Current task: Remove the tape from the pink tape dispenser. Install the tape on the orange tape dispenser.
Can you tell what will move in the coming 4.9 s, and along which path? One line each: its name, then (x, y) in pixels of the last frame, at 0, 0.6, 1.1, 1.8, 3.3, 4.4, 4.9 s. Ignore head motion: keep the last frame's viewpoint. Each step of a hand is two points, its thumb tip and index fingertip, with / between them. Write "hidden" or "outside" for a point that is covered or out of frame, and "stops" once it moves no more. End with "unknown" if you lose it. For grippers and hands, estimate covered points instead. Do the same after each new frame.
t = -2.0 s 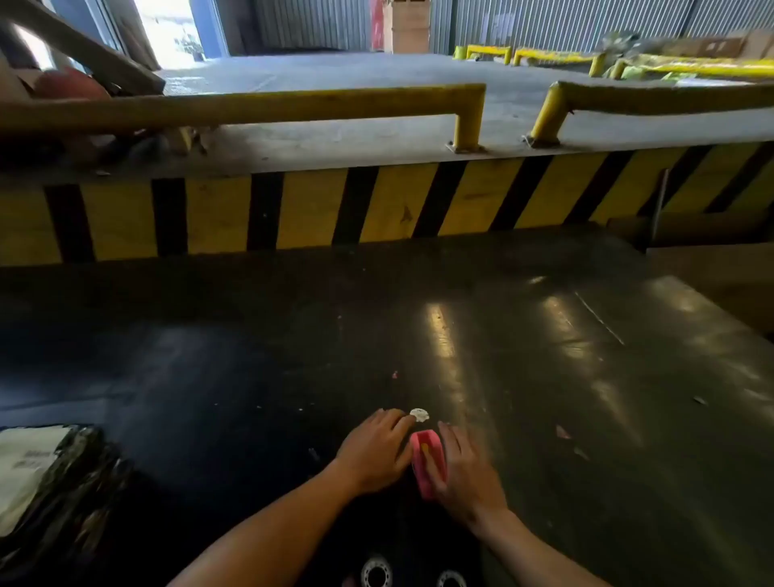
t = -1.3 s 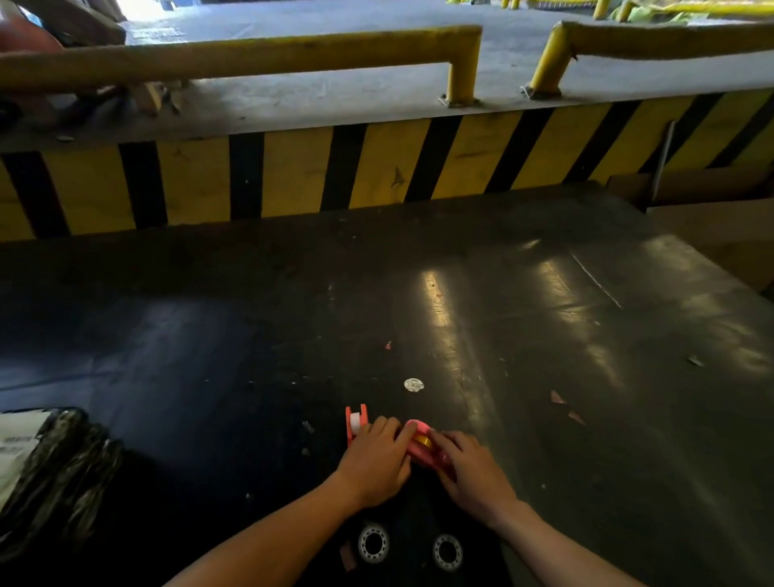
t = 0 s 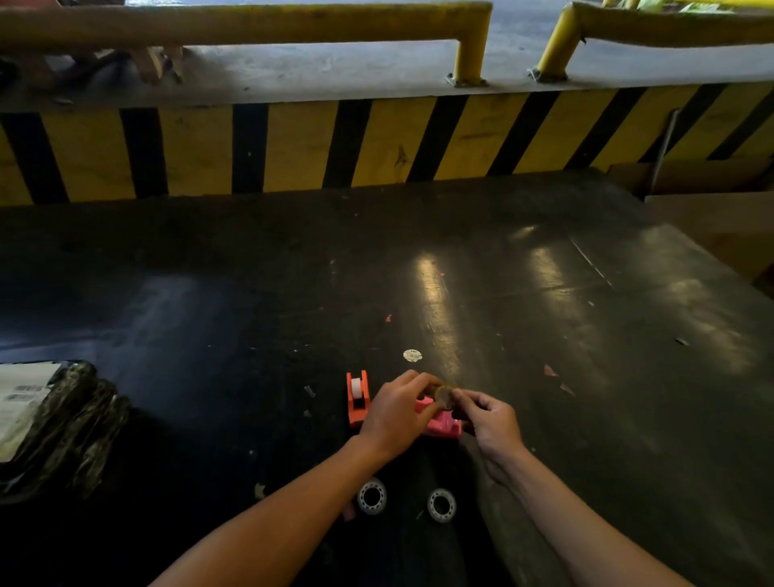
yellowish tape roll: (444, 397) (478, 433) (478, 453) stops
clear tape roll: (441, 505) (441, 505) (440, 508) (422, 403) (429, 415) (420, 406) (418, 404)
left hand: (445, 402)/(444, 383) (419, 408)/(413, 400) (405, 426)/(405, 409) (416, 409)/(414, 391) (425, 411)/(424, 398) (416, 418)/(418, 384) (418, 412)/(422, 388)
right hand: (452, 393)/(447, 395) (472, 442)/(481, 440) (428, 497)/(433, 460) (428, 407)/(427, 390) (433, 417)/(434, 404) (424, 411)/(423, 410) (419, 414)/(432, 408)

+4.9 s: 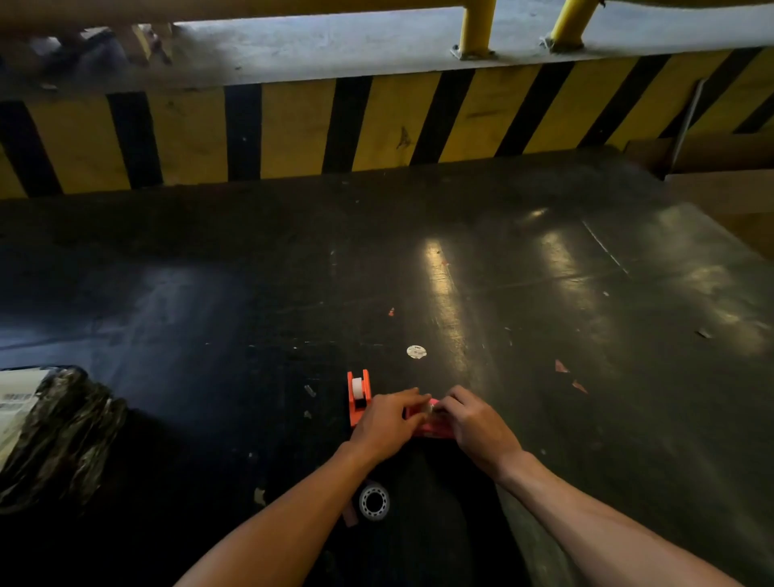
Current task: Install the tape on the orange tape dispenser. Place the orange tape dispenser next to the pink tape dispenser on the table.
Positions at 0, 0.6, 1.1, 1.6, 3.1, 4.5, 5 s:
pink tape dispenser: (432, 421) (439, 421) (440, 419) (430, 418) (439, 373) stops
orange tape dispenser: (359, 397) (359, 397) (359, 397) (359, 397) (389, 408) (407, 436) (426, 434)
orange dispenser side cover: (352, 398) (352, 398) (352, 398) hidden (380, 408) (317, 435) (317, 449)
clear tape roll: (422, 408) (434, 411) (435, 411) (429, 411) (438, 364) stops
small white tape roll: (358, 389) (358, 389) (358, 389) hidden (384, 396) (401, 415) (366, 426)
left hand: (422, 415)/(426, 389) (423, 414)/(427, 391) (423, 415)/(427, 392) (383, 394)/(375, 351) (386, 436)/(372, 370) (377, 405)/(375, 401) (375, 429)/(368, 410)
right hand: (423, 420)/(437, 411) (496, 431)/(490, 424) (474, 439)/(465, 416) (450, 436)/(441, 383) (388, 415)/(400, 398) (411, 439)/(407, 408) (426, 434)/(426, 406)

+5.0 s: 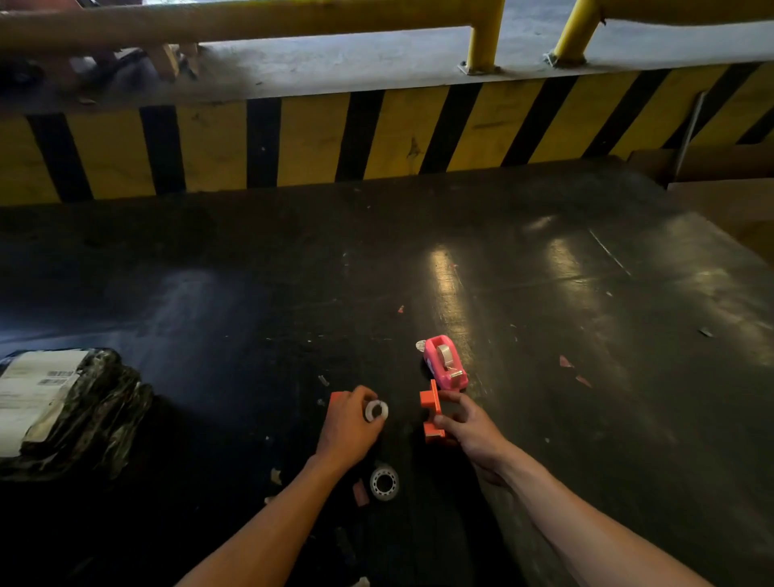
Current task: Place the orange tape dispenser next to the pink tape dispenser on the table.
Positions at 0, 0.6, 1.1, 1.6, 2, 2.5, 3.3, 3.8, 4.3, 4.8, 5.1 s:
orange tape dispenser: (433, 413) (444, 423) (428, 430) (423, 425) (424, 425) (422, 421) (432, 419) (431, 426) (437, 423) (431, 424) (428, 423)
orange dispenser side cover: (336, 403) (336, 403) (336, 403) (336, 403) (336, 403) (336, 403) (340, 409) (341, 411) (357, 417) (401, 421) (400, 420)
clear tape roll: (385, 483) (385, 484) (387, 434) (404, 416) (402, 414) (405, 408) (416, 400) (416, 405) (421, 405) (415, 405) (414, 404)
left hand: (385, 414)/(378, 397) (391, 468)/(400, 443) (386, 428)/(384, 419) (393, 400)/(395, 397) (401, 406)/(402, 393) (400, 404)/(405, 397) (371, 403)/(377, 381) (350, 417)/(333, 385) (365, 404)/(355, 384) (405, 407)/(399, 389) (402, 405)/(398, 390)
right hand: (433, 420)/(433, 394) (443, 427)/(444, 402) (428, 437)/(425, 409) (418, 432)/(417, 403) (417, 428)/(416, 401) (416, 425)/(414, 399) (420, 417)/(420, 394) (422, 423)/(421, 399) (425, 421)/(425, 397) (416, 421)/(418, 398) (419, 421)/(419, 397)

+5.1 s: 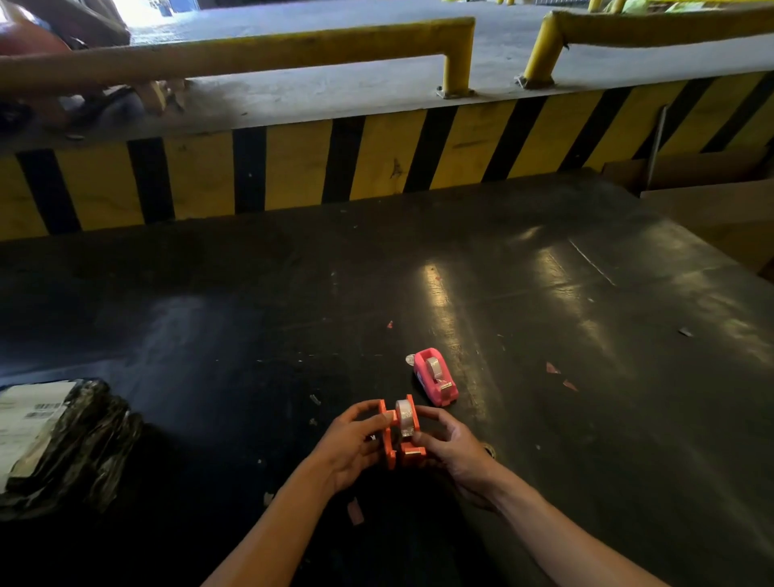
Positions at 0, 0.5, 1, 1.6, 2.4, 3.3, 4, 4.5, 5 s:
orange tape dispenser: (409, 432) (402, 434) (404, 433) (403, 466) (397, 484) (404, 483) stops
orange dispenser side cover: (388, 433) (391, 434) (393, 434) (400, 475) (394, 494) (403, 493) stops
clear tape roll: (404, 418) (401, 421) (399, 421) (395, 462) (391, 479) stops
left hand: (392, 419)/(388, 404) (395, 420)/(391, 404) (390, 422)/(388, 406) (392, 480)/(389, 431) (398, 497)/(400, 460) stops
right hand: (408, 434)/(408, 411) (404, 440)/(404, 415) (404, 435)/(402, 413) (418, 485)/(411, 452) (398, 474)/(407, 483) (406, 472)/(411, 464) (443, 464)/(437, 458) (445, 471)/(440, 466) (439, 481)/(427, 481)

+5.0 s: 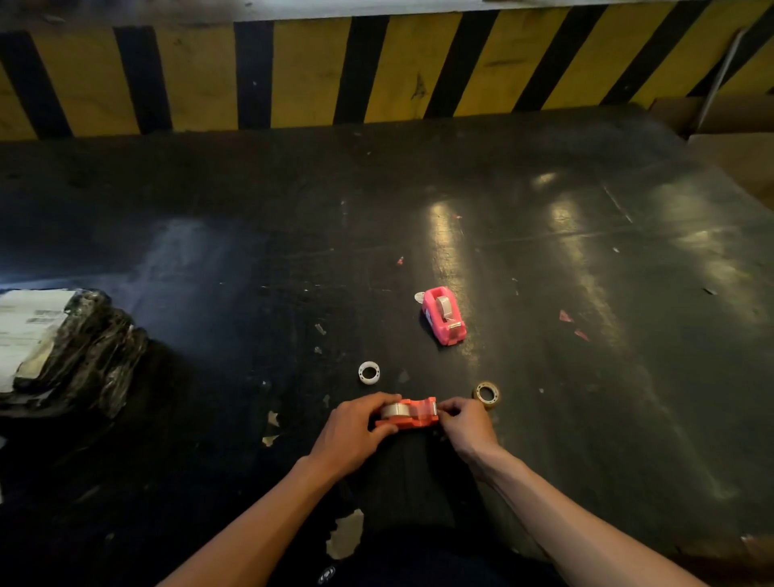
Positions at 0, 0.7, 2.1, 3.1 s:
orange tape dispenser: (409, 414) (410, 401) (390, 305) (396, 307)
orange dispenser side cover: (408, 422) (405, 407) (383, 306) (387, 305)
yellowish tape roll: (486, 393) (486, 393) hidden (351, 321)
clear tape roll: (397, 410) (411, 395) (389, 297) (392, 301)
small white tape roll: (369, 373) (368, 370) (366, 368) (317, 323)
left hand: (396, 427)/(401, 393) (367, 380)/(364, 344) (372, 386)/(366, 357) (322, 335)/(312, 312)
right hand: (439, 415)/(428, 413) (416, 421)/(418, 392) (386, 301)/(410, 303) (359, 330)/(349, 316)

